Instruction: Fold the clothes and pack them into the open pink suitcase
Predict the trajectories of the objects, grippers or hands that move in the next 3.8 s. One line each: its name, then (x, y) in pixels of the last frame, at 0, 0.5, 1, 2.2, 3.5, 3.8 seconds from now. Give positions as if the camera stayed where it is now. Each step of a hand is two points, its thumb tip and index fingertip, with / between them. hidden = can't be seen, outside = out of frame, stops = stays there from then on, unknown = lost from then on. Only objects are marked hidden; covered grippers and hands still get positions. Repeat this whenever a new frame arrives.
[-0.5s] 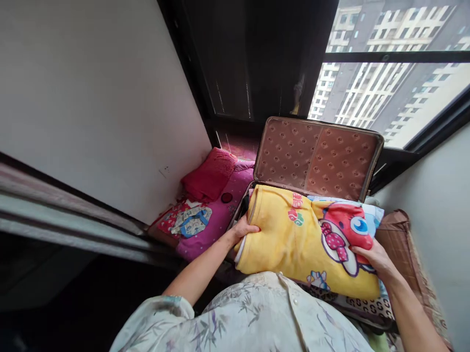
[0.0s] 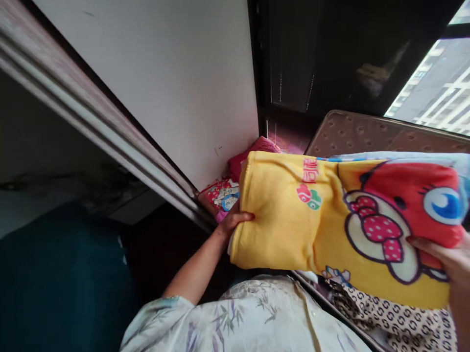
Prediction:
yellow cartoon blanket bundle: (345, 220) (223, 185) (217, 177) (225, 179) stops
brown patterned garment: (400, 321) (400, 321) (400, 321) (400, 321) (363, 272) (364, 274)
white and navy garment with red stripe: hidden (315, 233) (315, 233) (315, 233) (317, 222) (320, 222)
left hand: (251, 217)/(257, 202) (188, 201)/(199, 200) (202, 196)/(194, 193) (309, 225)/(308, 218) (328, 222)/(317, 210) (333, 231)/(326, 221)
right hand: (402, 235)/(415, 211) (239, 160)/(245, 151) (237, 160)/(241, 155) (354, 281)/(355, 276) (386, 239)/(385, 220) (389, 242)/(386, 225)

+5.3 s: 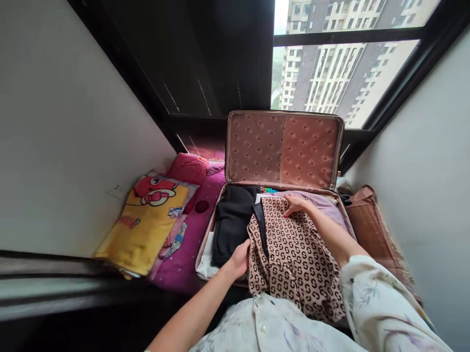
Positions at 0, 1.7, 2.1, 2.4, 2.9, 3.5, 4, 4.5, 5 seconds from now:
brown patterned garment: (294, 259) (92, 233) (135, 228) (128, 234) stops
white and navy garment with red stripe: (261, 200) (126, 158) (158, 190) stops
black folded garment: (233, 223) (233, 223) (233, 223) (233, 223) (240, 223) (215, 231) (156, 229) (187, 240) (194, 231)
right hand: (283, 213)/(281, 200) (77, 182)/(90, 171) (179, 187)/(183, 179) (251, 204)/(255, 194) (252, 196)/(254, 186) (206, 228)/(198, 213) (153, 199)/(165, 194) (196, 210)/(200, 199) (273, 257)/(277, 250)

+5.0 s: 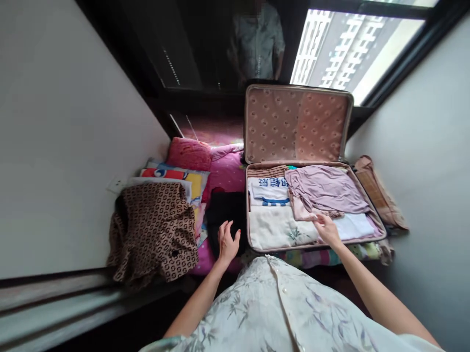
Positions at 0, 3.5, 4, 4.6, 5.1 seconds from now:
pink floral garment: (305, 208) (314, 203) (337, 203) (334, 219) (341, 220)
plain white folded garment: (354, 227) (354, 227) (354, 227) (354, 227) (368, 207)
left hand: (237, 230)/(233, 221) (304, 206)/(298, 203) (330, 206)/(322, 202) (329, 222)/(318, 216) (333, 229)/(330, 219)

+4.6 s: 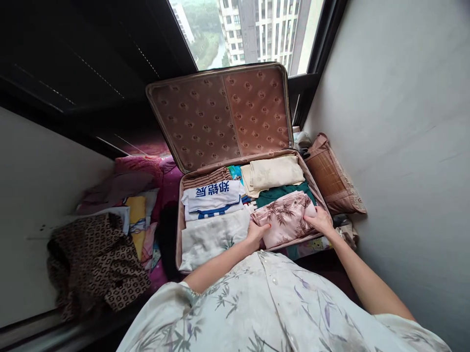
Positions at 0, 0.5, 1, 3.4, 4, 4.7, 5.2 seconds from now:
pink floral garment: (285, 218) (278, 215) (279, 212) (283, 151) stops
cream embroidered garment: (276, 173) (276, 173) (276, 173) (278, 169) (291, 187) (285, 200) (286, 202)
right hand: (305, 216)/(310, 212) (303, 226)/(305, 223) (304, 219)/(307, 212) (289, 172)/(285, 166) (303, 174)/(301, 169) (279, 210)/(278, 196) (280, 212)/(281, 198)

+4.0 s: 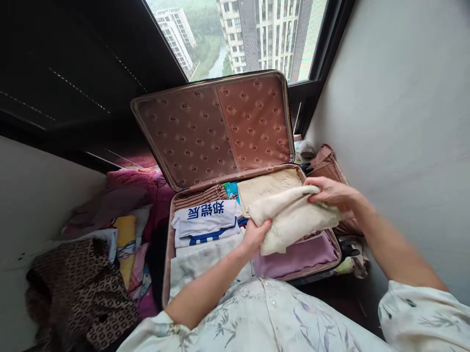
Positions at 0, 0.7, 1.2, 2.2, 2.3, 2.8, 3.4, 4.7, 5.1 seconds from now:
cream embroidered garment: (294, 217) (287, 225) (288, 226) (288, 228) (288, 228) (284, 230) (284, 230) hidden hidden
pale yellow folded garment: (268, 188) (268, 188) (268, 188) (272, 189) (272, 189) (275, 180) (297, 254) (295, 242) (295, 251)
left hand: (272, 218)/(267, 212) (248, 193)/(243, 190) (276, 229)/(274, 216) (250, 191)/(245, 183) (250, 190)/(245, 183) (261, 172)/(262, 173) (262, 235)/(258, 236) (269, 230)/(275, 215) (273, 237)/(283, 221)
right hand: (307, 199)/(305, 193) (281, 235)/(279, 218) (282, 237)/(282, 220) (284, 239)/(282, 223) (283, 239)/(282, 223) (291, 218)/(296, 196) (335, 241)/(331, 229) (308, 224)/(302, 215) (314, 233)/(305, 229)

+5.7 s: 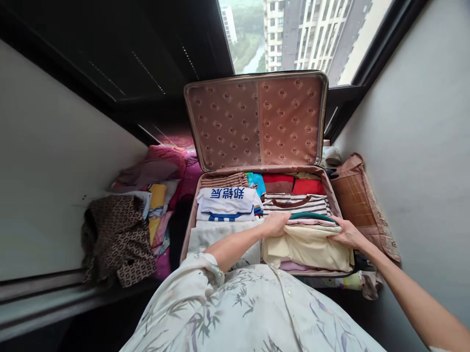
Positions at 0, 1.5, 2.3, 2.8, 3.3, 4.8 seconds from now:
pale yellow folded garment: (307, 246) (171, 245) stops
white bamboo-print garment: (217, 242) (217, 242) (217, 242) (228, 247) (228, 246) (228, 255)
right hand: (329, 236)/(323, 224) (164, 221)/(166, 215) (249, 237)/(254, 225) (253, 271)/(243, 255) (246, 261)/(243, 250) (251, 253)/(255, 248)

